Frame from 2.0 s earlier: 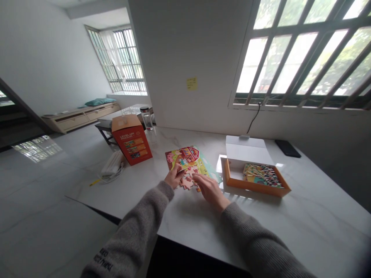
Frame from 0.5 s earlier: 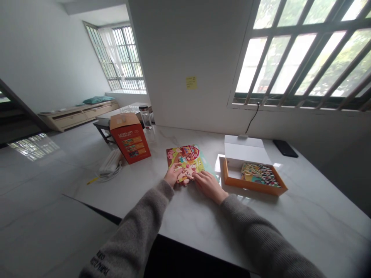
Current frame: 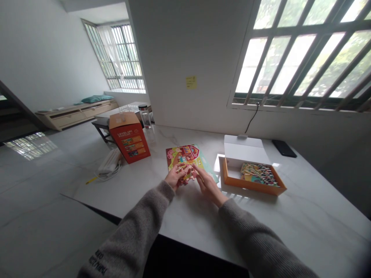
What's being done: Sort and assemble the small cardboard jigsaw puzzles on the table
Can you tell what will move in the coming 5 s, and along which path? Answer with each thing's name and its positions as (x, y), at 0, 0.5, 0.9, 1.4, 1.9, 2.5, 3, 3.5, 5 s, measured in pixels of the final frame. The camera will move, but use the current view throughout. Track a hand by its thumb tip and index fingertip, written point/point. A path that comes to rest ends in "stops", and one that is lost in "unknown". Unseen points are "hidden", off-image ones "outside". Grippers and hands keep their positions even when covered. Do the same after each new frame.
stack of jigsaw pieces: (185, 172) (182, 171) (181, 172) (189, 176) (192, 179) (196, 176) (201, 177) (203, 176) (205, 173)
left hand: (187, 169)/(185, 165) (187, 168)/(183, 166) (188, 170)/(184, 167) (188, 169)/(188, 168) (190, 179)/(192, 170) (194, 175)/(194, 168) (173, 151)/(173, 150) (177, 151)/(175, 147) (200, 173)/(199, 172)
right hand: (198, 176)/(192, 165) (196, 193)/(195, 186) (195, 188)/(192, 188) (202, 176)/(194, 170) (203, 177)/(197, 169) (196, 178)/(196, 178) (203, 175)/(203, 177) (203, 175)/(203, 176) (210, 171)/(209, 166)

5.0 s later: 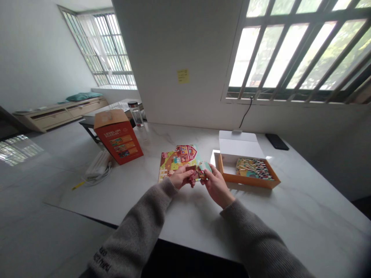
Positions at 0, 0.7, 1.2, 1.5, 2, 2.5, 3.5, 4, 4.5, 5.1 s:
left hand: (195, 171)/(194, 170) (193, 167)/(193, 166) (193, 171)/(191, 161) (163, 155)/(162, 152) (169, 156)/(162, 151) (153, 144)/(149, 146) (196, 161)/(193, 161) (194, 157)/(189, 158) (202, 168)/(203, 164) (165, 170)/(166, 162)
right hand: (205, 169)/(204, 163) (207, 168)/(207, 161) (201, 174)/(200, 163) (199, 179)/(192, 171) (198, 177)/(194, 168) (198, 177)/(195, 168) (200, 172)/(201, 164) (209, 168)/(210, 160) unknown

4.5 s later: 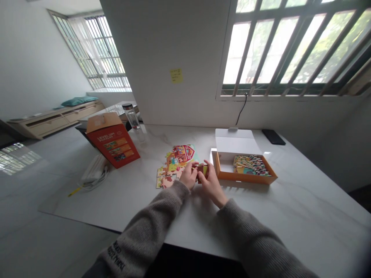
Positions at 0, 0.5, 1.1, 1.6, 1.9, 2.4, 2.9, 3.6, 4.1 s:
left hand: (198, 168)/(199, 164) (162, 172)/(162, 163) (162, 162)/(157, 162) (192, 164)/(192, 168) (185, 165)/(186, 161) (181, 198)/(184, 187) (178, 175)/(176, 171) (191, 173)/(187, 171) (177, 203)/(181, 192)

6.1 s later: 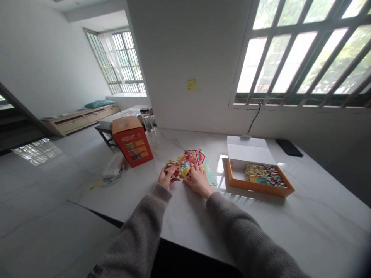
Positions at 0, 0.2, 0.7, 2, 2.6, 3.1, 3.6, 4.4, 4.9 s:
farm picture jigsaw puzzle: (195, 163) (195, 163) (195, 163) (199, 179) (196, 177) stops
stack of jigsaw pieces: (172, 169) (173, 171) (184, 175) (182, 173) (195, 181) (193, 183) (177, 170) (172, 168) (177, 169)
red jigsaw piece: hidden hidden hidden (191, 153) (191, 153) (191, 153) (190, 153) (190, 150) (181, 163)
left hand: (176, 168)/(171, 166) (178, 168)/(173, 168) (188, 176)/(181, 171) (189, 174)/(181, 171) (199, 177)/(194, 174) (200, 182)/(194, 174) (182, 173)/(176, 169) (177, 169)/(172, 169) (176, 169)/(179, 169)
right hand: (185, 178)/(189, 172) (189, 171)/(189, 174) (193, 171)/(193, 170) (208, 198)/(202, 196) (210, 183)/(200, 169) (207, 194)/(196, 172) (195, 159)/(191, 158) (188, 153)/(188, 153) (181, 168)/(182, 165)

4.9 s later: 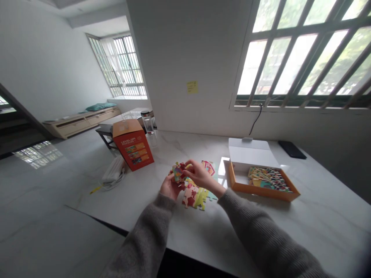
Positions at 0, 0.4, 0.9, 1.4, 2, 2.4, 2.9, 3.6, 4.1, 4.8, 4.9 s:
stack of jigsaw pieces: (179, 173) (165, 170) (164, 171) (164, 172) (165, 173) (169, 175) (171, 178) (171, 174) (172, 174) (173, 175) (176, 177)
left hand: (177, 173)/(180, 173) (172, 172)/(165, 169) (170, 172)/(165, 170) (171, 172)/(166, 171) (172, 172)/(167, 171) (174, 173)/(172, 173) (170, 170)/(176, 174) (180, 178)/(171, 171) (180, 176)/(171, 170) (180, 177)/(173, 173) (182, 180)/(175, 173)
right hand: (183, 172)/(184, 168) (185, 179)/(185, 173) (181, 178)/(180, 179) (180, 175)/(179, 176) (191, 169)/(186, 161) (189, 165)/(188, 165) (180, 184)/(173, 184) (199, 173)/(191, 171) (190, 183)/(187, 182) (188, 194)/(186, 194) (190, 189)/(186, 186)

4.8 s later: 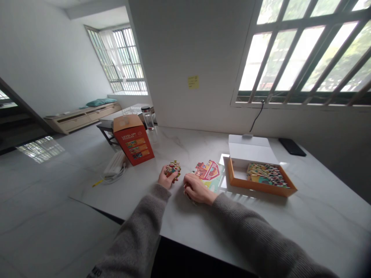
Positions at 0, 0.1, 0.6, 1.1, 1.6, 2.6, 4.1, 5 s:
farm picture jigsaw puzzle: (206, 175) (206, 175) (206, 175) (206, 175) (206, 175) (206, 175) (206, 175) (200, 187)
stack of jigsaw pieces: (173, 170) (176, 172) (181, 177) (172, 173) (170, 171) (179, 173) (176, 177) (177, 175)
left hand: (179, 171)/(173, 167) (182, 175)/(174, 167) (188, 183)/(181, 170) (177, 174)/(172, 167) (171, 171)/(167, 166) (185, 178)/(177, 166) (179, 185)/(177, 167) (177, 179)/(175, 165)
right hand: (187, 188)/(185, 188) (189, 184)/(186, 180) (190, 175)/(186, 171) (186, 185)/(184, 174) (187, 184)/(188, 181) (186, 175)/(182, 169) (185, 177)/(182, 175) (194, 177)/(188, 174)

